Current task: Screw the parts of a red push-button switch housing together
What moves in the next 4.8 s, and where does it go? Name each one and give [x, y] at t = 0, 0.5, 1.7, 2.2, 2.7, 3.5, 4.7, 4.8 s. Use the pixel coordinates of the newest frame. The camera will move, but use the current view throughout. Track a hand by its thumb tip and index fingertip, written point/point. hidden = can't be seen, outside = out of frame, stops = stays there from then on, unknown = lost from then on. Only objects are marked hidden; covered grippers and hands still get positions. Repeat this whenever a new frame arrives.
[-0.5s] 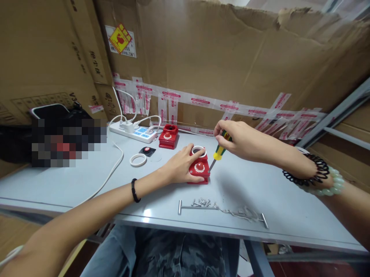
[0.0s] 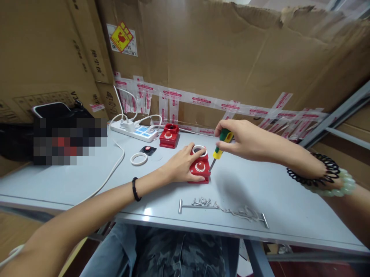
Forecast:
green and yellow screwdriver: [217, 154] [220, 155] [217, 155] [223, 155] [221, 164] [207, 152] [206, 156] [206, 156]
left hand: [205, 181]/[207, 150] [205, 180]/[207, 150] [205, 181]/[206, 151] [206, 184]/[205, 147] [211, 195]/[202, 188] [192, 178]/[199, 145] [197, 180]/[201, 149] [197, 179]/[201, 149]
right hand: [219, 143]/[218, 139] [220, 138]/[219, 136] [219, 146]/[219, 142] [228, 141]/[226, 137] [226, 147]/[225, 143] [213, 139]/[212, 136] [208, 143]/[211, 141] [209, 142]/[210, 140]

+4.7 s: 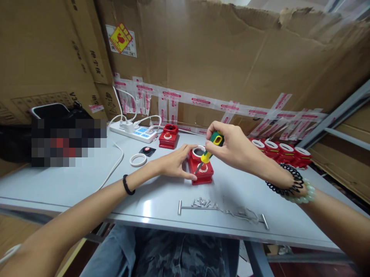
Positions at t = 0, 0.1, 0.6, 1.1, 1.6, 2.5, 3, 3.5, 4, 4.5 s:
right hand: [208, 144]/[211, 141] [208, 143]/[209, 140] [207, 141]/[207, 139] [194, 140]/[208, 146] [195, 147]/[194, 143] [200, 150]/[204, 152] [201, 148]/[211, 150] [201, 142]/[219, 144] [202, 149]/[205, 144] [197, 150]/[200, 150]

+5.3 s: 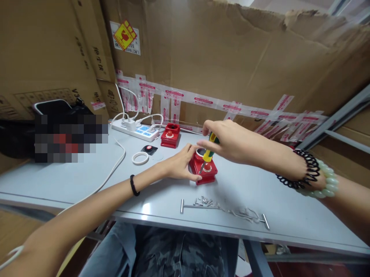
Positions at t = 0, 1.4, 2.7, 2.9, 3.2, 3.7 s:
green and yellow screwdriver: [208, 156] [211, 157] [229, 194] [225, 195] [223, 196] [228, 194]
red switch housing cover: [205, 165] [205, 165] [200, 163] [197, 163] stops
red switch housing base: [206, 180] [207, 179] [205, 181] [200, 182] [198, 183] [209, 172]
right hand: [204, 141]/[205, 138] [211, 142]/[212, 134] [199, 170]/[207, 174] [200, 170]/[203, 173] [200, 174]/[199, 172] [200, 176]/[201, 174]

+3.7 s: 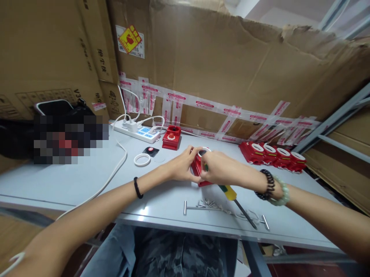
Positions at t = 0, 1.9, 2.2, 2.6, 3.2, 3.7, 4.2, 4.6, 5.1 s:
green and yellow screwdriver: [231, 195] [231, 176] [234, 174] [226, 180] [202, 169] [181, 168] [220, 178] [247, 186] [248, 177]
red switch housing cover: [199, 165] [188, 155] [190, 156] [195, 155] stops
white plastic ring: [204, 152] [187, 159] [188, 160] [192, 161] stops
black square rubber gasket: hidden [207, 154] [210, 149] [201, 150] [172, 157] [158, 163] [158, 163] [161, 158] [165, 157]
clear round disc: hidden [207, 153] [210, 148] [200, 148] [157, 134] [144, 144] [165, 155] [168, 159] hidden
left hand: [202, 181]/[207, 148] [188, 147]/[180, 157] [188, 145]/[184, 144] [206, 150]/[204, 144] [157, 141]/[152, 139] [142, 150]/[143, 148] [165, 152]/[164, 152] [159, 166]/[160, 157] [188, 167]/[189, 158]
right hand: [205, 177]/[205, 175] [209, 154]/[216, 159] [213, 148]/[219, 155] [206, 150]/[209, 157] [181, 154]/[185, 157] [164, 155]/[165, 152] [192, 154]/[192, 158] [217, 155]/[215, 159] [228, 145]/[230, 147]

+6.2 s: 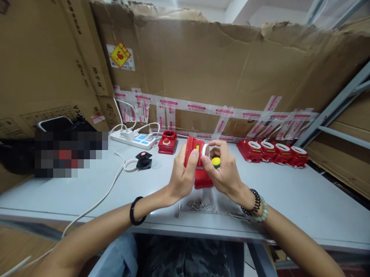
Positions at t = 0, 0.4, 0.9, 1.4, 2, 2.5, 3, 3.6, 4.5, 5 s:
green and yellow screwdriver: [216, 163] [215, 163] [218, 166] [219, 162] [231, 188] [231, 188] [232, 189] [217, 168] [231, 175] [240, 180]
red switch housing cover: [194, 153] [188, 153] [186, 151] [190, 151] [190, 153] [188, 154] [189, 155] [185, 152] [178, 160] [188, 164]
white plastic ring: [205, 152] [202, 155] [197, 153] [201, 155] [202, 154] [202, 156] [202, 156] [196, 156] [190, 159] [189, 158]
left hand: [196, 150]/[201, 151] [196, 148]/[200, 155] [194, 140]/[196, 147] [198, 146]/[202, 149] [199, 149]/[202, 153] [199, 151]/[200, 157] [200, 155]/[200, 159] [193, 145]/[196, 150] [192, 143]/[193, 152] [189, 138]/[187, 154]
right hand: [201, 157]/[207, 147] [200, 161]/[205, 148] [199, 166]/[203, 143] [200, 165]/[206, 146] [202, 161]/[204, 152] [205, 154]/[201, 164] [203, 156]/[205, 154] [204, 165]/[198, 148] [205, 164]/[189, 157] [213, 149]/[201, 153]

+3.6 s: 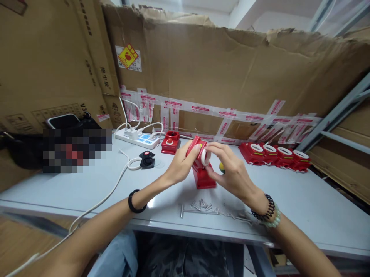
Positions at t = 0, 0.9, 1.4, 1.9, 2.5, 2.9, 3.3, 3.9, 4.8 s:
green and yellow screwdriver: [223, 168] [236, 176] [245, 181] [248, 186] [246, 185] [245, 184] [243, 183] [242, 185] [238, 181]
red switch housing cover: [197, 152] [194, 159] [202, 162] [215, 159] [219, 153] [221, 152] [216, 153] [219, 154] [215, 155]
white plastic ring: [205, 156] [202, 159] [199, 158] [204, 156] [208, 147] [209, 148] [204, 149] [206, 150] [204, 152]
left hand: [200, 145]/[202, 151] [198, 144]/[198, 152] [196, 138]/[193, 154] [195, 138]/[196, 136] [211, 157]/[212, 138] [209, 159]/[213, 142] [208, 155]/[204, 145] [206, 163]/[206, 142] [209, 163]/[203, 141]
right hand: [209, 165]/[205, 148] [210, 164]/[195, 157] [219, 150]/[207, 154] [220, 146]/[218, 169] [220, 146]/[218, 162] [222, 146]/[216, 161] [216, 150]/[212, 155] [220, 145]/[214, 162] [213, 154]/[210, 151]

